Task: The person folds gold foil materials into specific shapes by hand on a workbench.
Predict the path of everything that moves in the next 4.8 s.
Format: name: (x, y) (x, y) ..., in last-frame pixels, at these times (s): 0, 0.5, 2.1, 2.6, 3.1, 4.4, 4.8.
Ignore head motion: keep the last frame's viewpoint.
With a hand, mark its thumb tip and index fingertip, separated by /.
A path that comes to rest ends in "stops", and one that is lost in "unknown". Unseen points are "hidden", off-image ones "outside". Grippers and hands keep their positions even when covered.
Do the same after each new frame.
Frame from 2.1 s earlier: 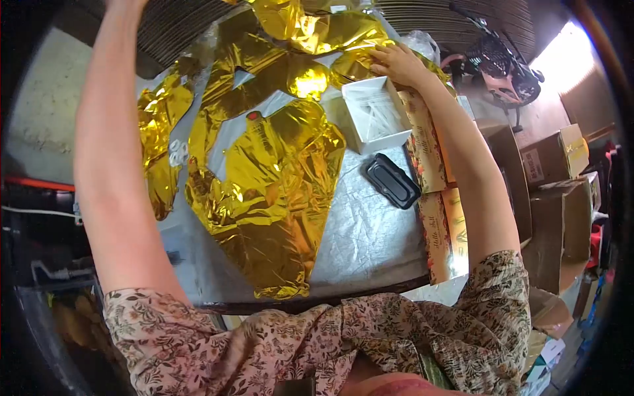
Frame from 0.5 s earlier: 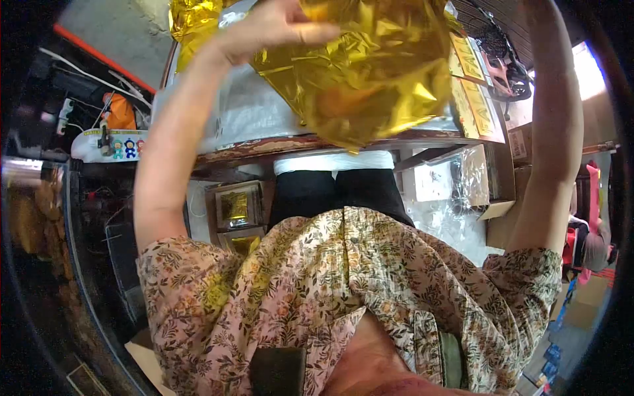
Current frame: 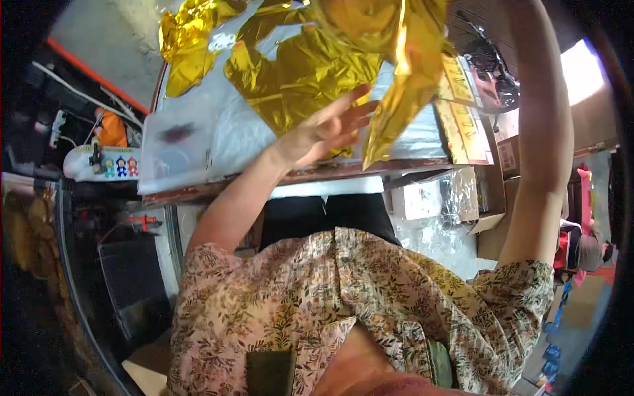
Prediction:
gold foil balloon: hidden hidden (325, 92) (318, 100) (316, 101) (315, 103) (312, 106)

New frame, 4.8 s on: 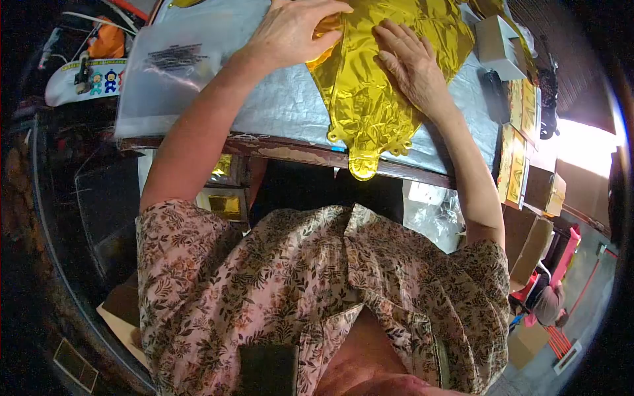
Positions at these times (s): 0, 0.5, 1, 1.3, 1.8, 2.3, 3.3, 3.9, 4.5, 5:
gold foil balloon: (365, 57) (368, 52) (365, 49) (367, 42) (385, 59) (383, 61) (383, 64) (385, 60) (390, 56) (387, 55)
gold foil balloon: outside outside outside (316, 22) hidden hidden hidden hidden hidden hidden
left hand: (340, 26)/(343, 5) (348, 46)/(346, 21) (292, 3)/outside (298, 2)/outside outside (361, 42)/(364, 10) (360, 66)/(363, 21) (364, 83)/(364, 28) (363, 20)/outside outside

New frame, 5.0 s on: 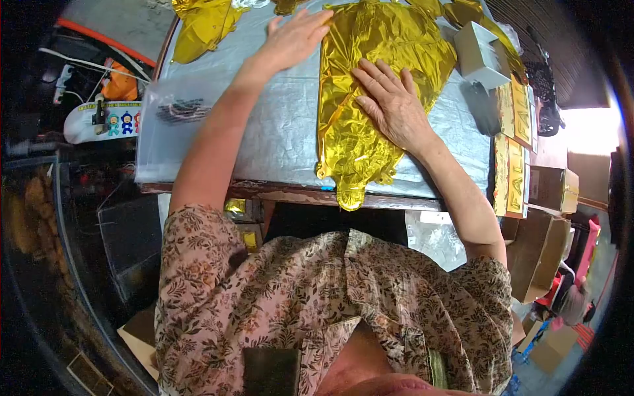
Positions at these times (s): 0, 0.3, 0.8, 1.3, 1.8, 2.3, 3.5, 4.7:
gold foil balloon: (367, 91) (368, 91) (367, 93) (371, 89) (370, 90) (361, 103) (365, 97) (367, 93)
left hand: (324, 30)/(323, 11) (320, 24)/(335, 6) (353, 57)/(350, 32) (352, 63)/(348, 36) (352, 62)/(346, 35) (349, 64)/(344, 34) (335, 56)/(343, 38) (374, 50)/(377, 36)
right hand: (361, 100)/(359, 70) (362, 99)/(359, 69) (364, 95)/(363, 63) (400, 49)/(404, 32) (397, 53)/(405, 34) (363, 67)/(361, 46) (334, 112)/(324, 86) (375, 95)/(374, 72)

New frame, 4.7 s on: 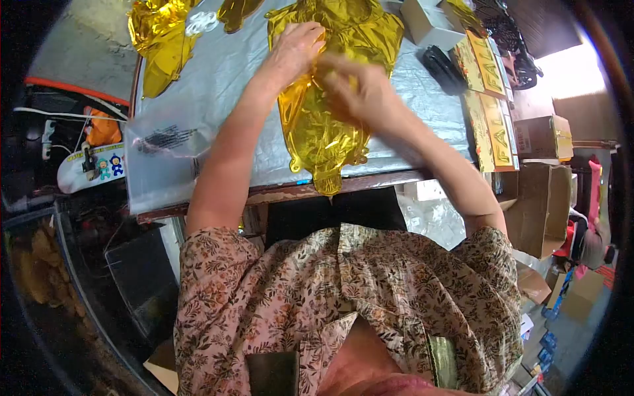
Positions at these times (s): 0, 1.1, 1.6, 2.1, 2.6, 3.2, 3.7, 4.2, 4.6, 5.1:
gold foil balloon: (325, 84) (337, 82) (335, 85) (335, 87) (334, 89) (335, 90) (334, 87) (334, 90) (338, 88) (341, 84)
right hand: (326, 83)/(320, 62) outside outside (355, 4)/outside (361, 34)/(336, 18) (351, 37)/(330, 24) (352, 39)/(330, 24) (388, 39)/(394, 34) (383, 47)/(404, 45) (384, 38)/(397, 39)

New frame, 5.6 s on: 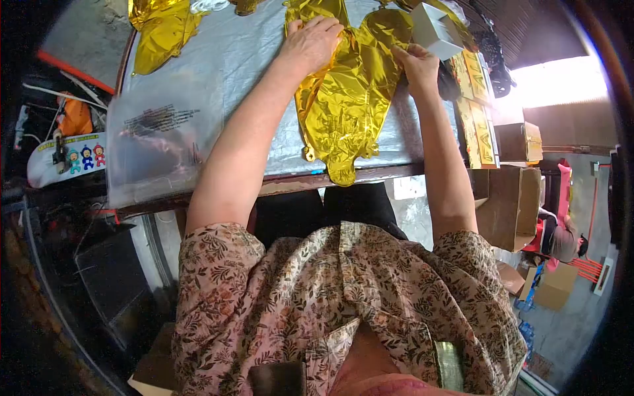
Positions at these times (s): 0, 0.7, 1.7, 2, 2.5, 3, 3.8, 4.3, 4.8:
right hand: (392, 47)/(394, 47) (393, 45)/(395, 46) (363, 44)/(360, 25) (350, 46)/(347, 34) (349, 46)/(347, 34) (349, 49)/(342, 33) (351, 49)/(340, 35) (358, 48)/(353, 33) (399, 50)/(412, 53)

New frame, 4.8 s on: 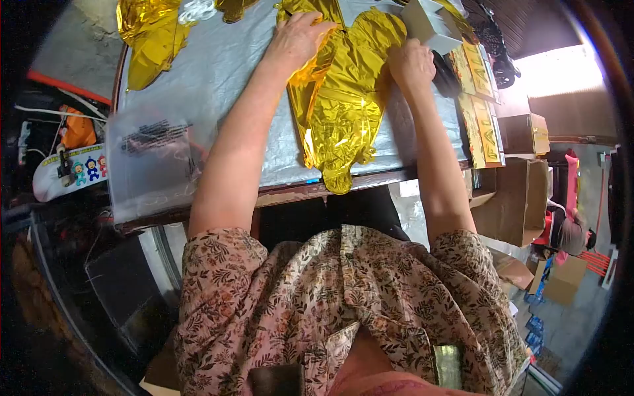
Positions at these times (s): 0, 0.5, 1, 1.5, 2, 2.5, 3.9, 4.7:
gold foil balloon: (339, 87) (339, 87) (341, 82) (344, 81) (341, 83) (337, 85) (324, 87) (324, 99)
left hand: (323, 35)/(335, 24) (323, 33)/(333, 23) (323, 33)/(333, 23) (324, 34)/(334, 24) (322, 34)/(333, 23) (311, 33)/(316, 17) (326, 29)/(328, 17) (331, 41)/(336, 29)
right hand: (395, 46)/(409, 49) (392, 47)/(403, 44) (400, 47)/(406, 40) (391, 41)/(408, 39) (376, 13)/(382, 18) (382, 54)/(352, 26) (361, 47)/(348, 29) (352, 58)/(349, 32)

